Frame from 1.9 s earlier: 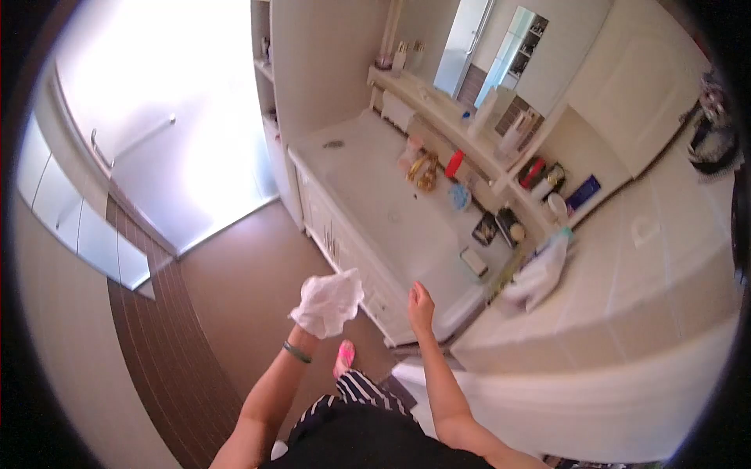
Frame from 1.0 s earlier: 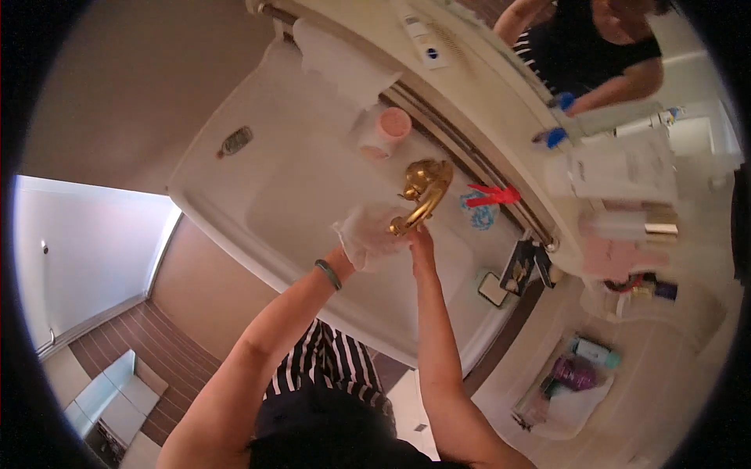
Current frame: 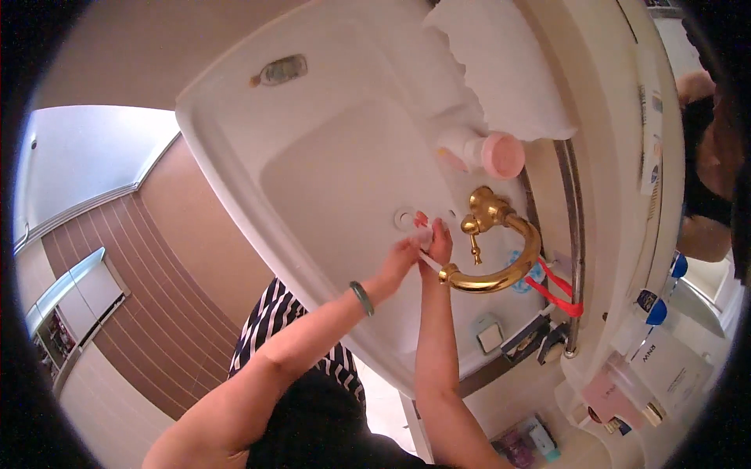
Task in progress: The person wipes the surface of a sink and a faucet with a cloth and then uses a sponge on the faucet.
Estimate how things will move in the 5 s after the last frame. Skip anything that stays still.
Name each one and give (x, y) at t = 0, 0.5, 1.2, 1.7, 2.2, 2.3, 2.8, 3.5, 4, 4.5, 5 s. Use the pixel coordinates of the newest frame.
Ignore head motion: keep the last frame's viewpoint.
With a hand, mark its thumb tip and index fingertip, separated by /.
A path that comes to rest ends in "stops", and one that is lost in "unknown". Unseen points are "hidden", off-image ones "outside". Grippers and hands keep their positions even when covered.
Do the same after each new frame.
white wiping cloth: (422, 234) (424, 242) (402, 218) (401, 176) (382, 204) (378, 208) (361, 232) (407, 219) (355, 188) (322, 169) (306, 196)
left hand: (421, 241)/(427, 238) (413, 226)/(423, 240) (353, 210)/(352, 202) (302, 207)/(311, 197) (461, 247)/(461, 258) (474, 249)/(469, 260) (437, 257)/(446, 256) (348, 263)/(360, 255) (301, 228)/(313, 219) (237, 150)/(242, 133) (234, 155)/(236, 142)
right hand: (445, 219)/(435, 222) (423, 226)/(417, 238) (394, 227)/(399, 209) (377, 195)/(385, 170) (394, 279)/(400, 267) (386, 291)/(396, 276) (346, 255)/(351, 232) (381, 238)/(402, 215) (329, 211)/(336, 183) (301, 196)/(310, 166) (286, 221)/(295, 190)

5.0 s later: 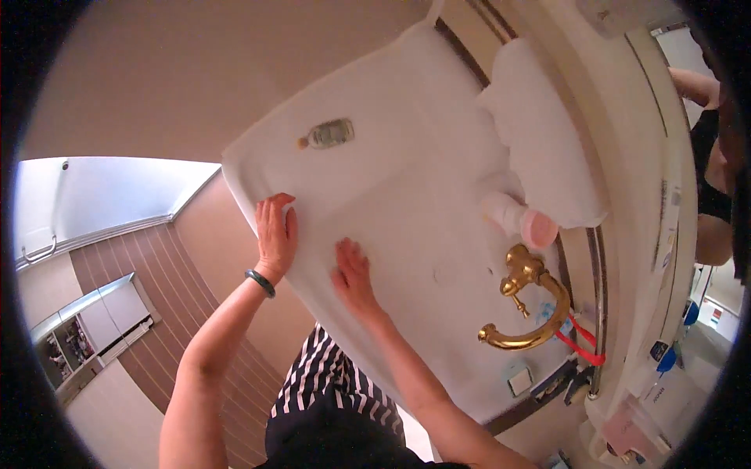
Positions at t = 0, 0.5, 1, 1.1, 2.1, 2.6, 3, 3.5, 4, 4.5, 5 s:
white wiping cloth: (351, 251) (321, 232) (422, 126) (420, 96) (295, 195) (310, 189) (385, 350) (342, 244) (455, 389) (441, 392) (365, 229)
small clear bottle with green label: (329, 135) (329, 135) (332, 131) (344, 135) (319, 116) (330, 130) (316, 131) stops
left hand: (283, 213)/(285, 201) (279, 207)/(282, 196) (329, 155)/(332, 123) (337, 155)/(340, 123) (316, 132)/(321, 103) (316, 135)/(318, 106) (289, 182)/(292, 163) (292, 186)/(295, 165) (282, 181)/(284, 160) (277, 187)/(282, 167) (279, 191)/(283, 174)
right hand: (331, 274)/(340, 245) (303, 259)/(304, 225) (396, 134)/(413, 104) (390, 101)/(405, 71) (262, 215)/(284, 185) (270, 190)/(298, 166) (362, 351)/(382, 338) (320, 254)/(334, 247) (444, 385)/(463, 379) (419, 391)/(439, 384) (354, 251)/(366, 225)

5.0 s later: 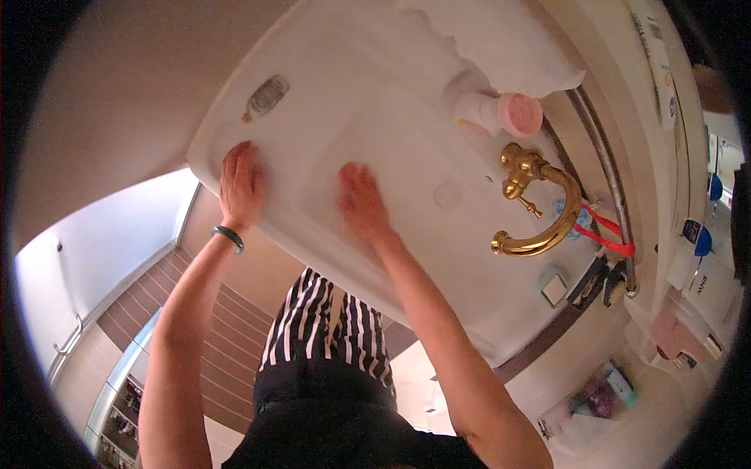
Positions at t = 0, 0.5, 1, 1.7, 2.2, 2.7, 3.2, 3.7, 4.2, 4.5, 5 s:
white wiping cloth: (354, 175) (368, 187) (357, 222) (486, 227) (410, 148) (490, 251) (371, 215) (492, 242) (443, 260) (446, 251) (457, 241)
right hand: (351, 200)/(355, 170) (361, 214)/(367, 184) (353, 245)/(354, 214) (471, 241)/(483, 217) (391, 166)/(414, 140) (469, 265)/(484, 240) (367, 237)/(368, 211) (477, 254)/(481, 235) (448, 255)/(449, 243) (467, 254)/(470, 248) (489, 242)/(495, 234)

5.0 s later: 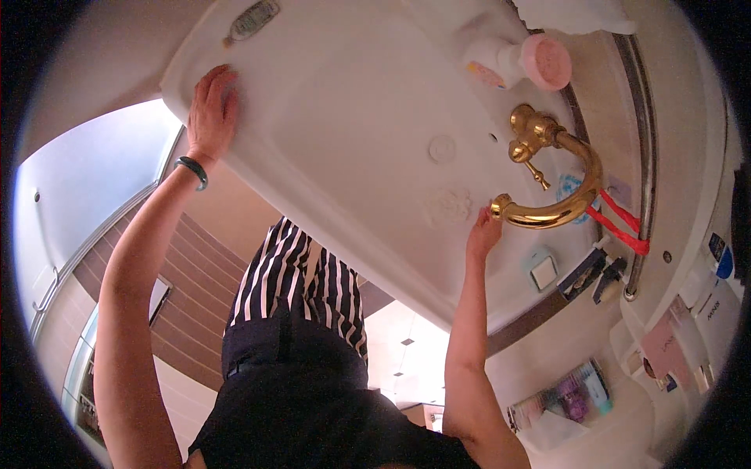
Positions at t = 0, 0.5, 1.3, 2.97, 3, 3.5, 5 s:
white wiping cloth: (451, 206) (363, 136) (423, 102) (506, 106) (501, 92) (475, 59) (471, 286)
white bottle with pink cap: (521, 62) (521, 62) (521, 62) (439, 85) (425, 87) (349, 85) (535, 49)
left hand: (236, 87)/(237, 70) (233, 88)/(233, 70) (230, 95)/(230, 74) (435, 118)/(432, 61) (421, 122)/(417, 65) (363, 124)/(351, 72) (430, 180)/(445, 159)
right hand: (485, 213)/(492, 205) (349, 164)/(357, 131) (397, 122)/(418, 93) (481, 104)/(505, 90) (478, 90)/(503, 77) (448, 63)/(480, 49) (459, 285)/(479, 281)

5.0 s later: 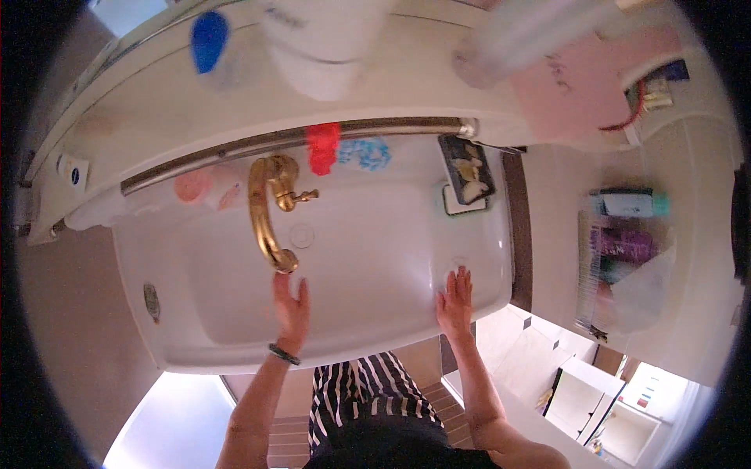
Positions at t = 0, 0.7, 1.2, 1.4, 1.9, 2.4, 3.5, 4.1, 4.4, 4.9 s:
white wiping cloth: (458, 274) (470, 242) (482, 226) (477, 174) (416, 194) (448, 194) (482, 215) (494, 266) (459, 253) (353, 307)
green soap dish with white soap: (464, 199) (464, 199) (452, 202) (420, 204) (341, 268) (339, 264) (356, 280) (455, 216) (464, 191) (460, 193)
left hand: (304, 278)/(294, 260) (486, 178)/(489, 159) (428, 228)/(439, 182) (407, 234)/(403, 187) (335, 298)/(317, 259) (318, 280)/(330, 275) (346, 312)/(331, 279) (442, 247)/(455, 211) (452, 221)/(467, 188) (355, 247)/(349, 221)
right hand: (442, 288)/(450, 268) (442, 260)/(467, 237) (456, 235)/(482, 215) (454, 182)/(475, 163) (396, 226)/(407, 196) (422, 219)/(443, 191) (448, 221)/(480, 200) (470, 278)/(494, 254) (446, 273)/(460, 247) (356, 303)/(353, 303)

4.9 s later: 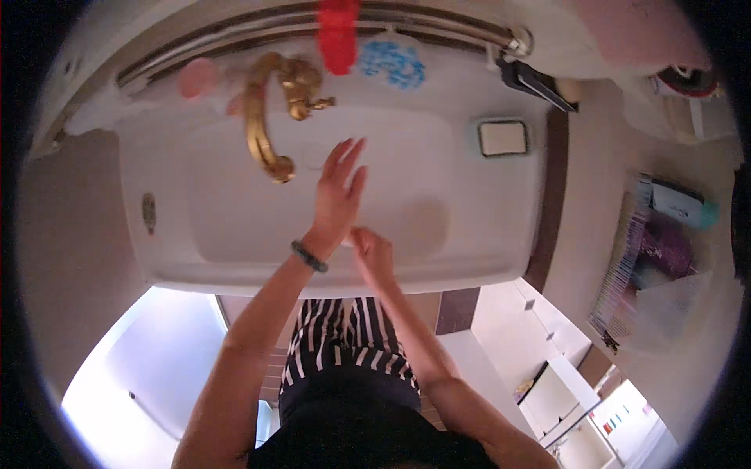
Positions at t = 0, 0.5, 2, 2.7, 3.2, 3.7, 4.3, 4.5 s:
white wiping cloth: (356, 239) hidden (415, 221) (468, 233) (484, 234) (452, 263) (552, 253) (559, 209)
left hand: (369, 171)/(367, 141) (311, 193)/(331, 185) (389, 212)/(378, 212) (464, 213)/(479, 209) (463, 224)/(465, 231) (451, 247)/(454, 238) (542, 246)/(541, 224) (557, 214)/(551, 194)
right hand: (360, 236)/(356, 235) (328, 199)/(335, 176) (455, 217)/(453, 217) (473, 262)/(473, 254) (512, 239)/(510, 232) (459, 280)/(462, 265) (495, 343)/(495, 336) (505, 346)/(503, 340)

